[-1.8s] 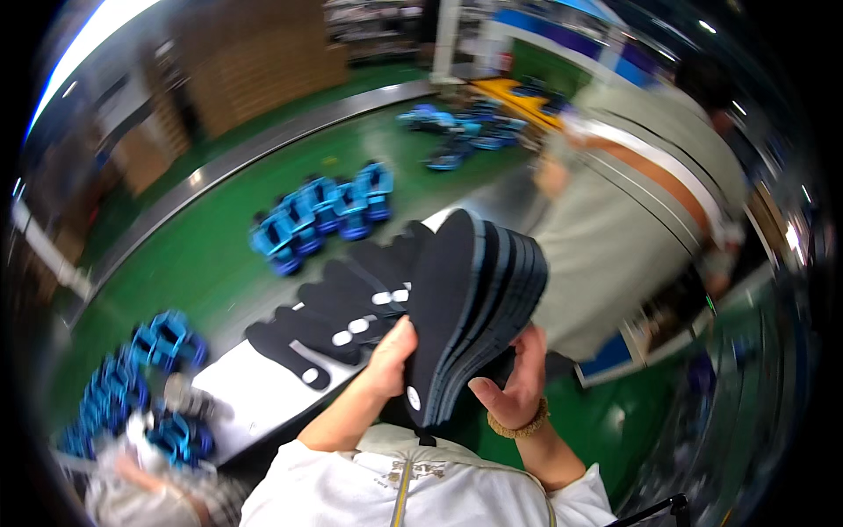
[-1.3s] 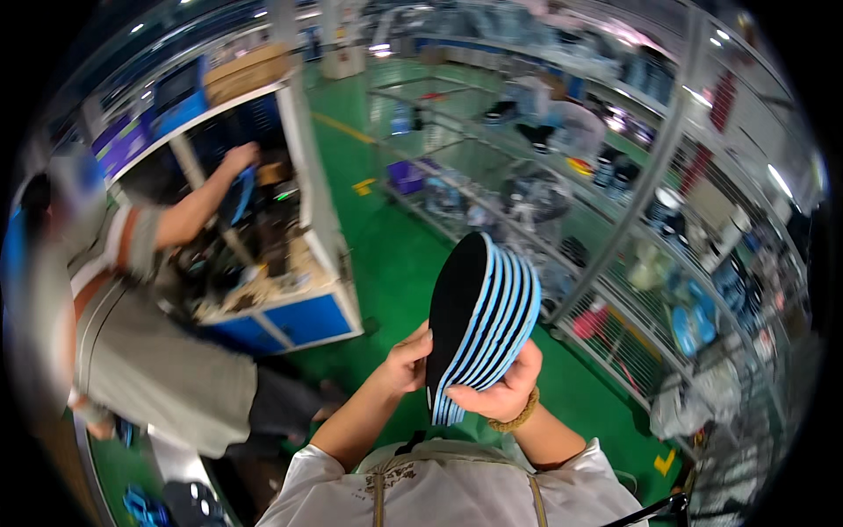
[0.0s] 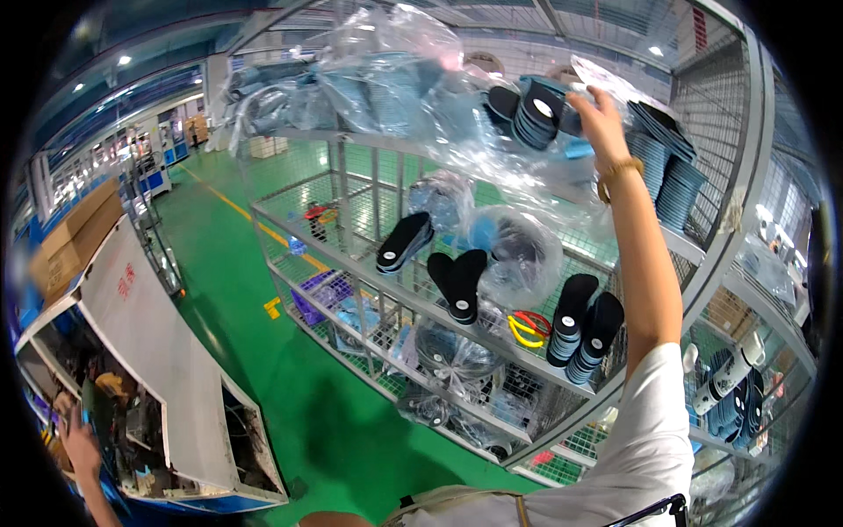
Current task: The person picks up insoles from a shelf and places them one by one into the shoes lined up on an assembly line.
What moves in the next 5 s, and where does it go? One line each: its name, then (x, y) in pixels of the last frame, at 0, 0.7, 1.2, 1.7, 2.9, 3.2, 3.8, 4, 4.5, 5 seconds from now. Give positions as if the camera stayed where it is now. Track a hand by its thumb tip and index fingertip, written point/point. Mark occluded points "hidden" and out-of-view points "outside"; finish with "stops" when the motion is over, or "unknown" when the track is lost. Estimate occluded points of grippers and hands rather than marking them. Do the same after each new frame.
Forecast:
stack of black insoles: (595, 337) (598, 324) (594, 325) (592, 316) hidden hidden hidden hidden hidden hidden
left hand: (86, 448)/(90, 421) (573, 299)/(570, 318) (572, 303)/(554, 313) (586, 281)/(591, 295) outside unknown
right hand: (570, 97)/(583, 92) (600, 343)/(589, 346) (590, 339)/(588, 355) (598, 317)/(584, 323) unknown

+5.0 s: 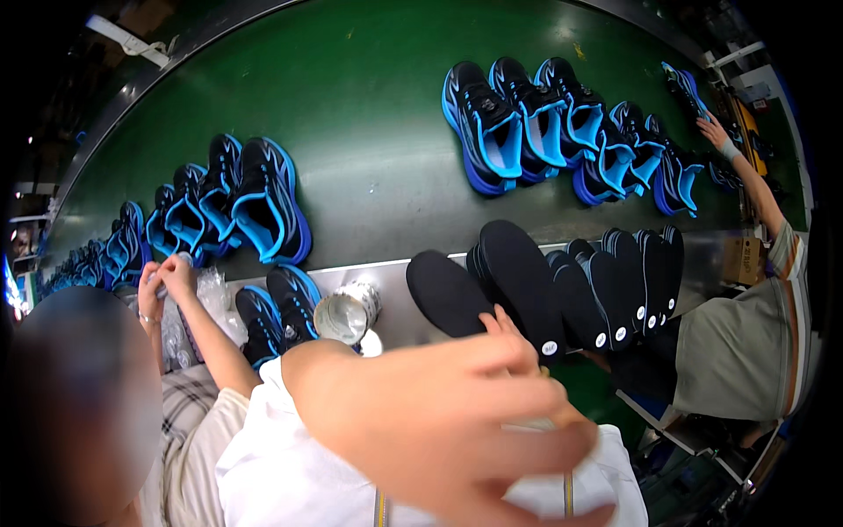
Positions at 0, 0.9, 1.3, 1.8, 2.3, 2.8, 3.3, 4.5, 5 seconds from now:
stack of black insoles: (519, 286) (519, 286) (519, 286) (519, 286) (519, 286) (519, 286) (519, 286) (519, 286) (567, 278)
black and blue sneaker: (482, 128) (473, 137) (478, 140) (475, 145) (472, 152) (476, 144) (467, 152) (435, 144) (428, 140)
black insole with blue underside: hidden (485, 148) (489, 156) (479, 158) (475, 164) (490, 162) (480, 166) (436, 151) (443, 152)
left hand: (514, 470)/(566, 448) (475, 98)/(461, 114) (487, 113)/(471, 104) (479, 113)/(470, 110) (473, 115)/(462, 109) (484, 140)/(475, 112) (461, 142)/(458, 129) (423, 111)/(415, 109) (551, 195)/(558, 185)
right hand: (470, 358)/(484, 311) (491, 160)/(493, 160) (498, 194)/(503, 183) (478, 169)/(484, 160) (487, 189)/(484, 185) (495, 198)/(503, 187) (516, 231)/(514, 211) (558, 323)/(589, 290) (564, 334)/(595, 306)

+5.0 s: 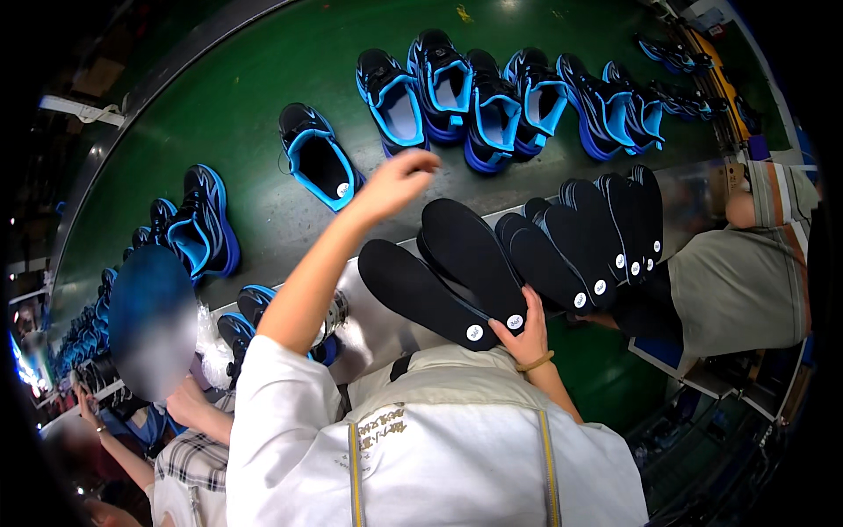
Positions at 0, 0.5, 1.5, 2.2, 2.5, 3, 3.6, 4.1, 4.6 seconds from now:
stack of black insoles: (472, 263) (475, 270) (493, 250) stops
black and blue sneaker: (391, 105) (391, 105) (400, 139) (400, 141) (399, 141) (401, 143) (401, 141) (396, 146) (382, 142)
black insole with blue underside: hidden hidden (485, 180) (420, 146) (415, 151) (419, 160) (429, 162) (432, 167) (395, 152)
left hand: (424, 180)/(436, 167) (468, 222)/(449, 222) (407, 111)/(387, 116) (385, 110)/(376, 130) (383, 114)/(374, 137) (381, 119)/(376, 136) (404, 139)/(386, 115) (398, 161)/(395, 154) (353, 137)/(346, 124)
right hand: (493, 323)/(526, 287) (499, 322)/(525, 285) (476, 171)/(485, 176) (441, 176)/(447, 169) (422, 160)/(428, 158) (448, 182)/(440, 169) (439, 195)/(465, 192) (473, 217)/(470, 205) (488, 157)/(491, 138)

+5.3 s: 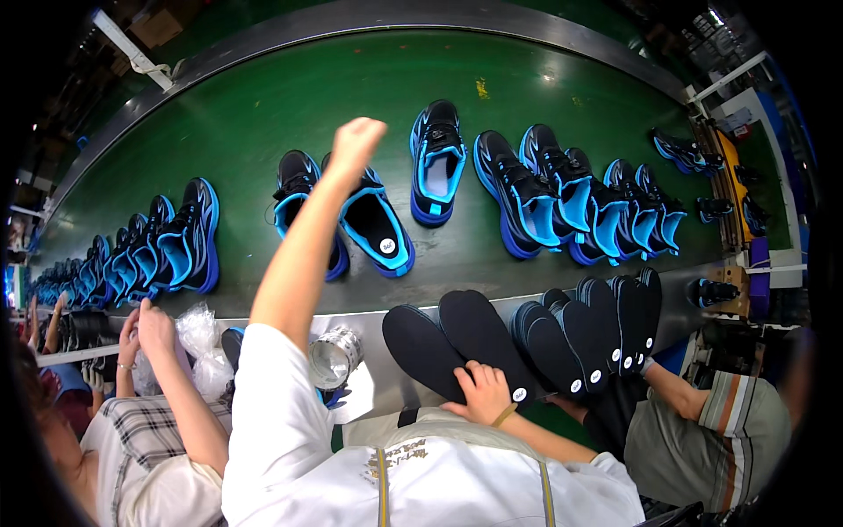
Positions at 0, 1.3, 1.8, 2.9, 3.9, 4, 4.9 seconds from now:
black and blue sneaker: (437, 161) (447, 207) (443, 206) (445, 208) (449, 214) (450, 214) (443, 203)
black insole with blue underside: hidden (487, 234) (460, 215) (462, 214) (479, 275) (479, 276) (465, 233)
left hand: (383, 127)/(376, 141) (468, 173)/(434, 175) (464, 181)/(446, 187) (460, 179)/(450, 187) (478, 201)/(460, 192) (481, 203)/(461, 194) (455, 186)/(452, 174)
right hand: (448, 404)/(459, 373) (520, 240)/(521, 240) (472, 228)/(472, 226) (457, 232)/(456, 230) (467, 248)/(457, 235) (466, 246)/(458, 233) (470, 270)/(480, 257)

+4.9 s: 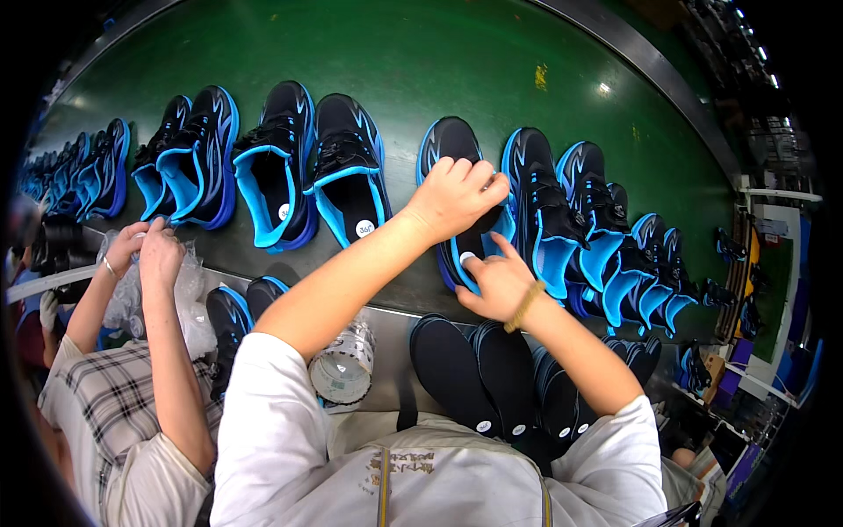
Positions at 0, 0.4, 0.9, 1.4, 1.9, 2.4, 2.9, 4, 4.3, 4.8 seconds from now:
black and blue sneaker: (461, 204) (463, 215) (464, 209) (482, 231) (451, 216) (450, 215) (455, 216) (446, 227) (443, 210) (460, 219)
black insole with blue underside: (473, 245) (497, 267) (504, 249) (537, 295) (495, 259) (493, 261) (500, 266) hidden hidden (486, 260)
left hand: (483, 193)/(485, 180) (451, 269)/(455, 263) (443, 206)/(441, 200) (522, 265)/(507, 266) (430, 264)/(421, 260) (424, 262)/(419, 255) (447, 270)/(440, 267) (444, 284)/(436, 276) (442, 278)/(436, 275) (554, 231)/(572, 205)
right hand: (465, 293)/(480, 276) (464, 342)/(469, 331) (473, 301)/(481, 297) (488, 308)/(500, 293) (478, 307)/(488, 298) (478, 303)/(489, 296) (480, 299)/(491, 294) (482, 334)/(490, 326) (509, 338)/(514, 318) (543, 406)/(566, 382)

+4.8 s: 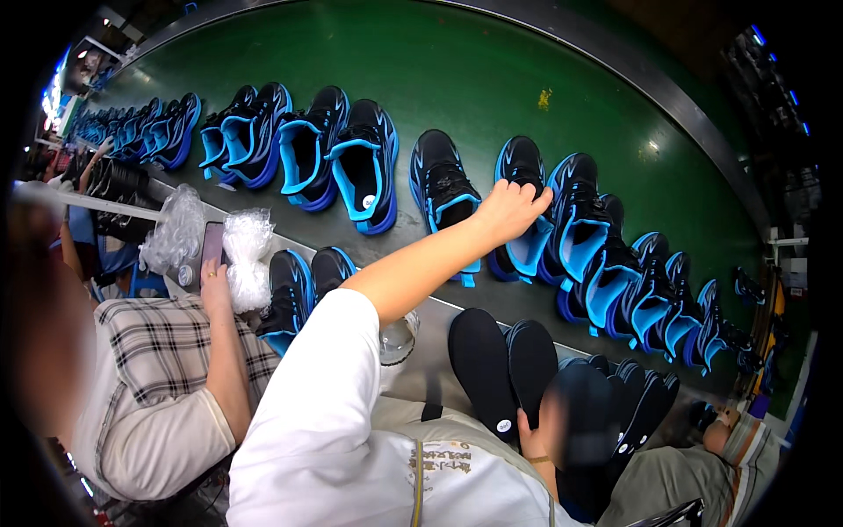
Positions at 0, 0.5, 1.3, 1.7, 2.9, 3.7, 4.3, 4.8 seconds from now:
black and blue sneaker: (520, 208) (512, 228) (510, 227) (514, 228) (502, 228) (503, 229) (496, 230) (493, 229)
black and blue sneaker: (607, 269) (607, 269) (607, 269) (607, 269) (607, 269) (607, 269) (634, 264) (631, 267)
black insole with blue underside: hidden (573, 325) (522, 241) (531, 249) (511, 251) (514, 250) (507, 252) (504, 251)
left hand: (533, 219)/(547, 192) (547, 208)/(520, 210) (538, 211)/(522, 206) (548, 219)/(528, 201) (524, 213)/(528, 194) (504, 210)/(512, 188) (499, 204)/(495, 183) (493, 204)/(489, 187)
right hand: (522, 415)/(549, 391) (576, 324)/(575, 327) (520, 249)/(519, 248) (523, 272)/(537, 265) (501, 286)/(513, 285) (534, 325)/(543, 309) (626, 331)/(638, 322) (520, 432)/(536, 410)

